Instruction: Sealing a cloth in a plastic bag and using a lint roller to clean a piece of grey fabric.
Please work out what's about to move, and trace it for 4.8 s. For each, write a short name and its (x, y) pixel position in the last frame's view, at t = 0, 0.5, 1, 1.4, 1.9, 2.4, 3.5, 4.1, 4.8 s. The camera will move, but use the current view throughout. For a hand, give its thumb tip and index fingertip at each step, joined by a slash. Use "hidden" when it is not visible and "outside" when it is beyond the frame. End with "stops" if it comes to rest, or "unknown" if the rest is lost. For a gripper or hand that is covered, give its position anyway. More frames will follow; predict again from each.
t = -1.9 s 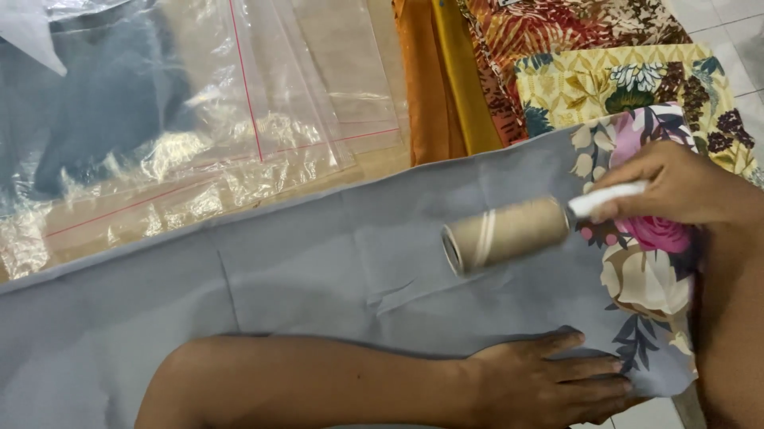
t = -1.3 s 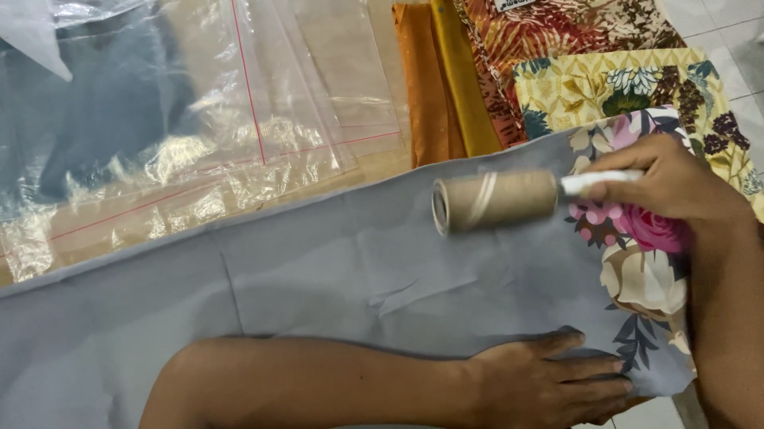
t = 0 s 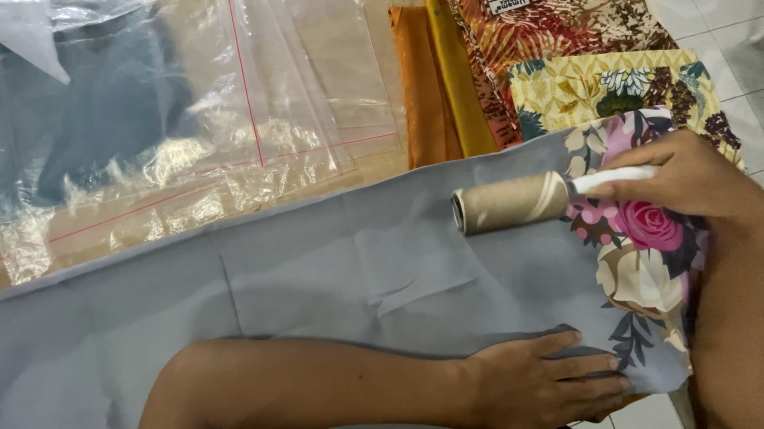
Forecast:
lint roller with white handle: (530, 198) (524, 199) (530, 208) (517, 149) (510, 159) (511, 172) (511, 181) (513, 168) (524, 164)
left hand: (572, 416)/(616, 396) (575, 415)/(621, 396) (576, 418)/(619, 401) (576, 418)/(622, 402) (573, 419)/(615, 405) (574, 426)/(612, 407) (569, 425)/(612, 408) outside/(613, 413) (576, 418)/(621, 409)
right hand: (610, 196)/(604, 173) (604, 196)/(596, 171) (610, 205)/(598, 177) (590, 171)/(591, 156) (584, 175)/(586, 164) (586, 183)/(584, 171) (582, 187)/(582, 178) (582, 181)/(586, 178) (603, 183)/(596, 172)

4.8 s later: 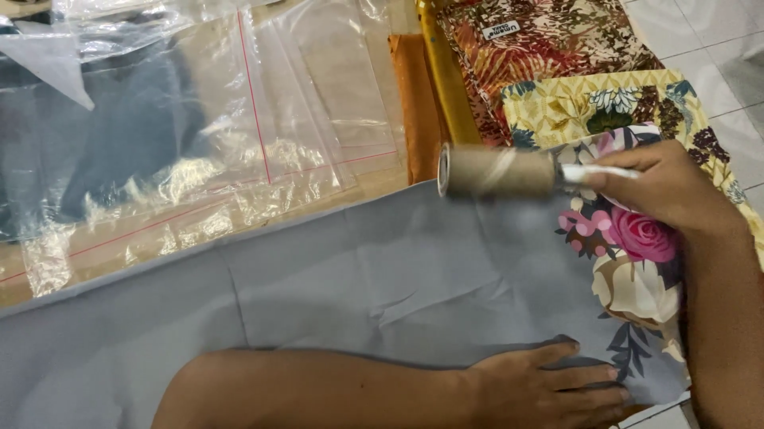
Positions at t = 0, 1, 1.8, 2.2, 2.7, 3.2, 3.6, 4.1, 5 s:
lint roller with white handle: (518, 173) (519, 212) (520, 156) (520, 259) (518, 394) (504, 384) (507, 327) (512, 402) outside
left hand: (579, 419)/(622, 408) (584, 428)/(626, 411) (580, 231)/(545, 245) (490, 147)/(494, 191) (490, 159)/(486, 194) (493, 164)/(488, 196) stops
right hand: (593, 188)/(587, 178) (588, 210)/(582, 192) (591, 194)/(585, 204) (596, 290)/(592, 271) (602, 389)/(617, 377) (586, 394)/(596, 378) (588, 352)/(606, 364) (595, 403)/(599, 391) outside/(590, 422)

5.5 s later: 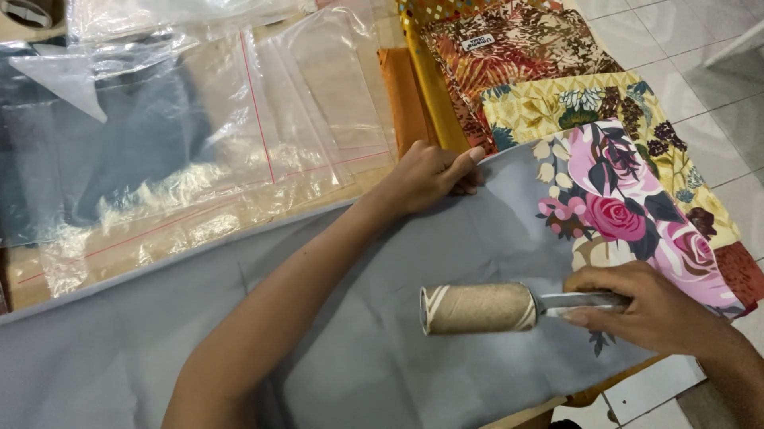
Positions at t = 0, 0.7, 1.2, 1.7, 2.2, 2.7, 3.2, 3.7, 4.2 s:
lint roller with white handle: (501, 307) (497, 329) (499, 371) (511, 402) (493, 276) (491, 308) (495, 361) (511, 370) (491, 305)
right hand: (574, 320)/(567, 305) (569, 355)/(558, 325) (573, 387)/(558, 357) (584, 399)/(564, 363) (572, 257)/(580, 286) (566, 285)/(578, 310) (567, 328)/(584, 354) (575, 322)/(579, 340) (566, 283)/(575, 303)

